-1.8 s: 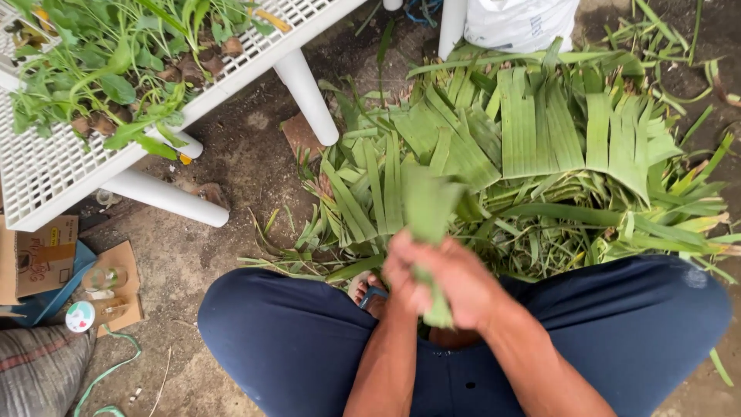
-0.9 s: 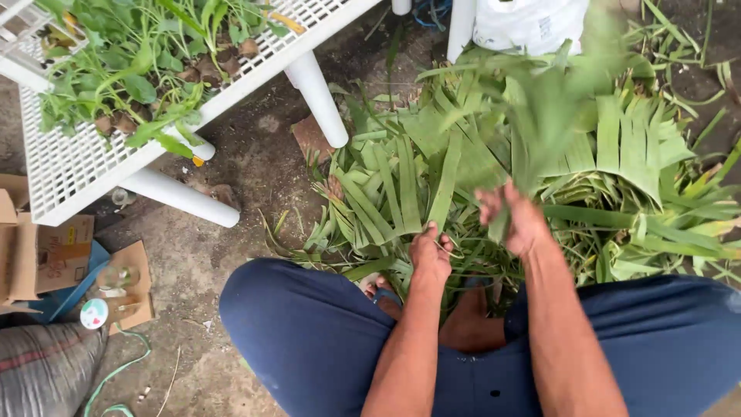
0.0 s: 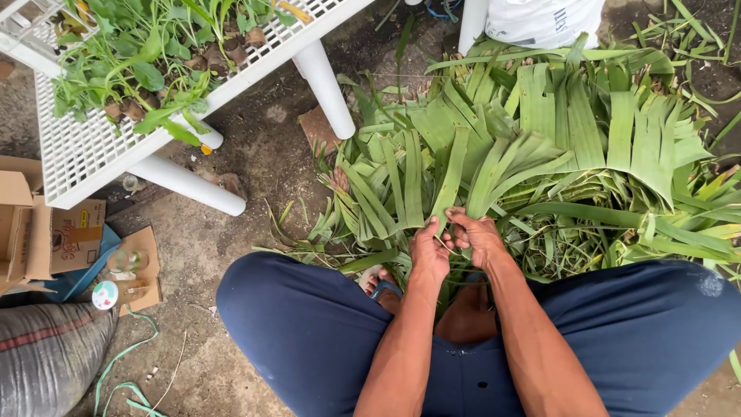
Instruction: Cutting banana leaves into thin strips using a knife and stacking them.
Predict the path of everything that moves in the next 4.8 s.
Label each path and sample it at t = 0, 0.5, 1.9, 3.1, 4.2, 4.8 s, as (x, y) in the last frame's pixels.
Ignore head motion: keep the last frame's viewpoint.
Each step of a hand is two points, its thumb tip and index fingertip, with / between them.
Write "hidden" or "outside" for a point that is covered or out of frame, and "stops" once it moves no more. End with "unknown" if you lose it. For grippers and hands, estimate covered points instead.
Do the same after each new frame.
bundle of banana leaf strips: (498, 180) (495, 179) (493, 178) (598, 90) (533, 171) (499, 180)
split banana leaf section: (411, 189) (410, 187) (407, 188) (396, 184) (404, 197) (405, 193)
left hand: (435, 215)/(432, 220) (438, 214)/(437, 218) (436, 213)/(437, 221) (419, 217)/(417, 221) (425, 227)/(424, 236) (433, 217)/(430, 227)
right hand: (450, 214)/(453, 215) (450, 215)/(455, 213) (450, 213)/(457, 213) (569, 93)/(564, 102) (483, 190)/(488, 201) (463, 197)/(463, 205)

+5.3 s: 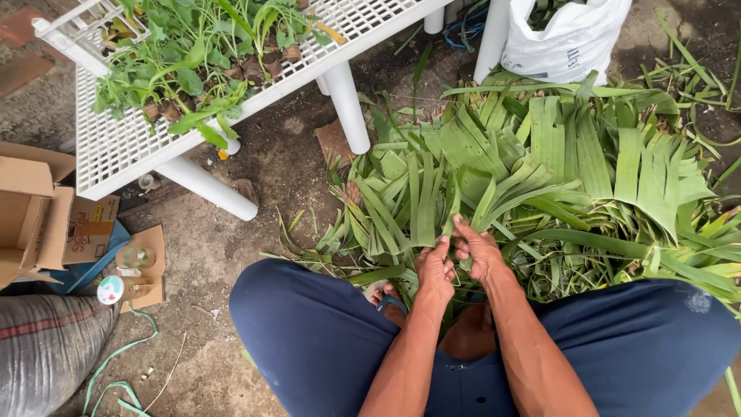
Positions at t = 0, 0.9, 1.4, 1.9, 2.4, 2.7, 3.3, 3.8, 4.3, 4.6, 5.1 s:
bundle of banana leaf strips: (504, 200) (505, 193) (493, 196) (484, 202) (642, 101) (538, 191) (493, 203) (500, 194) (494, 194) (490, 197) (502, 193)
split banana leaf section: (421, 206) (422, 210) (418, 211) (414, 208) (410, 209) (413, 207) (416, 212) (414, 212) (413, 211) (407, 216) (412, 212)
left hand: (441, 235)/(440, 244) (444, 238)/(444, 238) (437, 233)/(433, 239) (431, 232)/(426, 242) (416, 246)/(414, 252) (422, 241)/(415, 248) (430, 240)/(423, 251) (440, 238)/(431, 250) (437, 239)/(431, 251) (423, 239)/(426, 253) (425, 237)/(426, 243)
right hand: (458, 219)/(459, 230) (467, 214)/(465, 215) (452, 222)/(458, 214) (445, 234)/(448, 224) (639, 73)/(628, 74) (514, 203)/(488, 215) (443, 227)/(451, 233) (467, 219)/(466, 219) (453, 216)/(452, 226) (457, 214)/(462, 219) (474, 207)/(472, 210)

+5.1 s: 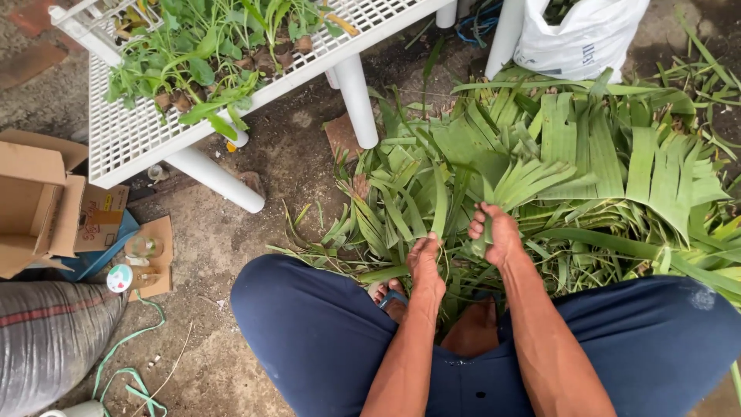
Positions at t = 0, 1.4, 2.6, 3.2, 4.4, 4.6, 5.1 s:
bundle of banana leaf strips: (512, 191) (463, 196) (526, 198) (475, 195) (510, 198) (498, 204) (491, 197)
split banana leaf section: (419, 208) (401, 218) (428, 200) (419, 210) (434, 209) stops
left hand: (432, 234)/(432, 240) (406, 237)/(413, 237) (443, 228)/(437, 231) (453, 236)/(448, 236) (442, 226)/(465, 237) (432, 220)/(453, 224) (436, 223)/(427, 222)
right hand: (482, 205)/(480, 208) (425, 214)/(432, 219) (506, 196)/(488, 204) (448, 211)/(449, 219) (489, 224)/(493, 218) (477, 229)/(480, 223) (469, 219)/(469, 220)

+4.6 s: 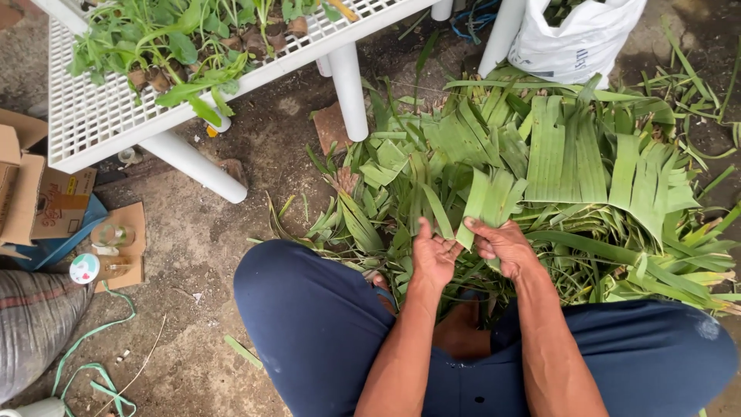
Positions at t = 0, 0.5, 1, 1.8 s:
bundle of banana leaf strips: (491, 202) (484, 195) (561, 164) (491, 182)
split banana leaf section: (428, 205) (429, 201) (414, 133) (406, 172)
left hand: (423, 216)/(444, 220) (427, 218)/(418, 217) (414, 147)/(406, 137) (449, 195)/(446, 215)
right hand: (469, 226)/(472, 220) (461, 216)/(461, 217) (544, 165)/(528, 168) (493, 185)/(480, 207)

